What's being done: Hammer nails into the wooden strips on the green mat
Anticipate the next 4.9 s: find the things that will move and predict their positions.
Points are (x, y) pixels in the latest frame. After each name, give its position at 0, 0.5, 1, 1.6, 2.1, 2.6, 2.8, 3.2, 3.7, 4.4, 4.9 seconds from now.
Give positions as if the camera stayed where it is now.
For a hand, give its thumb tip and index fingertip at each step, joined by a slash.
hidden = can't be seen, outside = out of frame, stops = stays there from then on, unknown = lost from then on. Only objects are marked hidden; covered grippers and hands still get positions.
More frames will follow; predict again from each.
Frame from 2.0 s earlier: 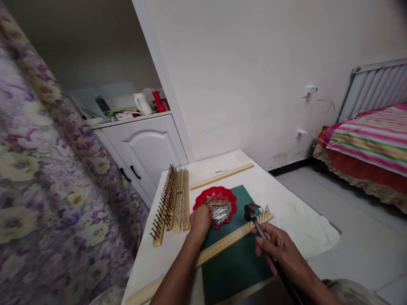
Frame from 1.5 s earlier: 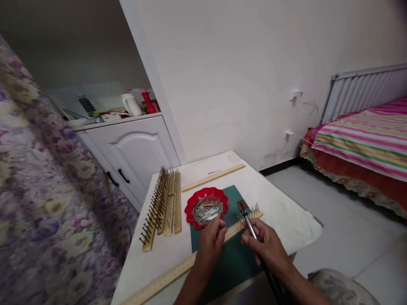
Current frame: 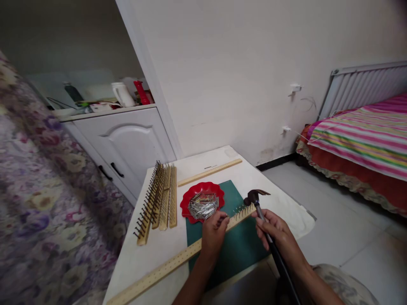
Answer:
claw hammer with black handle: (265, 226) (262, 228) (254, 230) (244, 233) (251, 230) (251, 231) (251, 232) (250, 232) (247, 232) (254, 228) (261, 228)
steel nail: hidden hidden hidden hidden hidden hidden hidden hidden (202, 201) (236, 227) (225, 221)
left hand: (228, 218)/(229, 220) (230, 216)/(232, 219) (230, 217)/(232, 219) (228, 219)/(232, 222) (224, 222)/(227, 221) (206, 215)/(208, 215) (206, 214)/(207, 215) (206, 210)/(207, 213) (201, 204)/(203, 201) (233, 227)/(234, 225) (228, 224)/(228, 224)
right hand: (257, 217)/(254, 217) (255, 222)/(251, 220) (246, 224)/(243, 224) (238, 225)/(237, 230) (243, 225)/(242, 227) (243, 228)/(241, 230) (243, 228)/(242, 230) (243, 229)/(241, 230) (238, 229)/(239, 228) (244, 224)/(244, 219) (250, 220)/(250, 219)

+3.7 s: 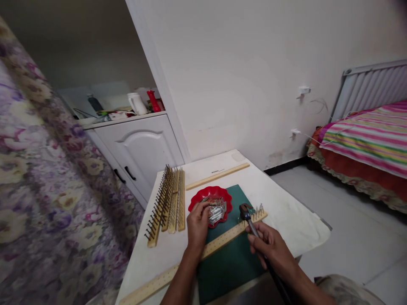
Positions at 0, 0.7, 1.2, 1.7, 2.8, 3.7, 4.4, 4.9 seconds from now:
claw hammer with black handle: (257, 237) (263, 234) (271, 234) (273, 234) (257, 239) (273, 231) (265, 232) (264, 232)
steel nail: (211, 204) (245, 232) (234, 225) (240, 222) (240, 225) hidden hidden hidden
left hand: (210, 207)/(212, 204) (242, 231)/(243, 229) (236, 228)/(237, 228) (240, 223)/(242, 225) (239, 226)/(242, 229) (229, 240)/(237, 235) (213, 218)/(216, 218) (213, 215)/(215, 218)
right hand: (247, 233)/(248, 232) (253, 228)/(253, 224) (259, 225)/(259, 224) (263, 226)/(262, 225) (250, 234)/(250, 238) (267, 224)/(262, 224) (259, 227)/(255, 228) (258, 228)/(254, 229)

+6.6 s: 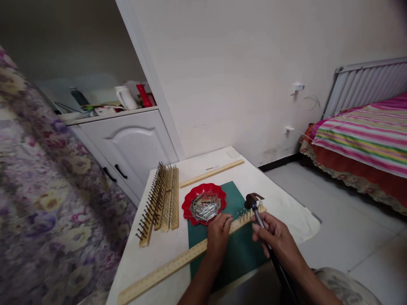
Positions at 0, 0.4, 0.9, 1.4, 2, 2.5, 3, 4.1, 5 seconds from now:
claw hammer with black handle: (263, 228) (262, 230) (253, 235) (249, 234) (258, 229) (254, 230) (255, 229) (261, 231) (253, 235)
left hand: (231, 218)/(235, 221) (233, 218)/(237, 221) (234, 219)/(237, 223) (232, 221)/(235, 227) (234, 222)/(237, 223) (210, 203)/(212, 204) (213, 200)/(213, 202) (234, 222)/(235, 223) (235, 225)/(238, 227)
right hand: (253, 223)/(254, 223) (252, 225)/(253, 225) (246, 231)/(246, 234) (240, 230)/(241, 234) (251, 223)/(248, 224) (247, 226)/(245, 227) (247, 226)/(246, 227) (252, 226)/(251, 227) (247, 234)/(245, 236)

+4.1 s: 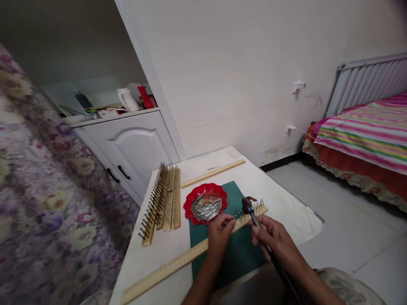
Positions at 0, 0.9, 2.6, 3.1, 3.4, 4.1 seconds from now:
claw hammer with black handle: (261, 230) (253, 234) (253, 233) stops
left hand: (235, 221)/(235, 222) (236, 224)/(239, 227) (213, 205)/(215, 207) (227, 216)/(227, 216) (230, 220)/(232, 220) (231, 221)/(233, 221)
right hand: (252, 225)/(251, 226) (247, 233)/(245, 235) (247, 232)/(247, 235) (251, 229)/(250, 234) stops

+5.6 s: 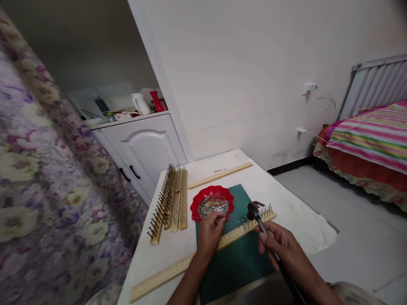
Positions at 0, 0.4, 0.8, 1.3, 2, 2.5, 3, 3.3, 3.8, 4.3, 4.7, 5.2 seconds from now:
claw hammer with black handle: (266, 234) (265, 234) (265, 234) (265, 236) (265, 239) (270, 237) (266, 239) (258, 243) (258, 244) (272, 237) (268, 237) (262, 234)
steel nail: hidden hidden hidden hidden (250, 241) (239, 228) (240, 227) (240, 227) (240, 228) hidden hidden hidden
left hand: (224, 219)/(226, 220) (221, 201)/(221, 203) (220, 200)/(220, 202) (239, 235)/(241, 238) (245, 239)/(245, 240) (240, 228)/(242, 232) (241, 229)/(242, 232) (240, 230)/(242, 235) (239, 229)/(242, 233) (226, 245)/(234, 236) (231, 244)/(238, 234) (219, 205)/(221, 207)
right hand: (259, 231)/(258, 236) (257, 231)/(256, 234) (257, 231)/(256, 233) (254, 231)/(257, 231) (254, 235)/(255, 234) (260, 231)/(260, 231) (257, 236)/(256, 237) (250, 242)/(249, 242) (249, 242)/(249, 243) (263, 232)/(260, 231) (260, 234)/(257, 233) (255, 233)/(252, 232)

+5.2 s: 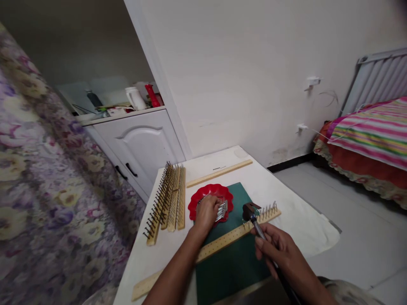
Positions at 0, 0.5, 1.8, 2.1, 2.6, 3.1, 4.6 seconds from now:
claw hammer with black handle: (263, 237) (263, 237) (264, 236) (265, 238) (274, 237) (273, 239) (261, 243)
steel nail: hidden hidden (244, 232) (246, 233) (236, 226) (239, 225) (240, 224)
left hand: (218, 204)/(220, 206) (218, 204)/(218, 207) (245, 233)/(248, 234) (247, 236)/(246, 234) (236, 226)/(238, 229) (239, 225)/(241, 228) (240, 227)/(242, 230)
right hand: (255, 236)/(252, 235) (254, 237)/(254, 237) (251, 226)/(253, 222) (254, 230)/(253, 223) (262, 227)/(261, 222) (261, 231)/(261, 226) (252, 235)/(252, 235)

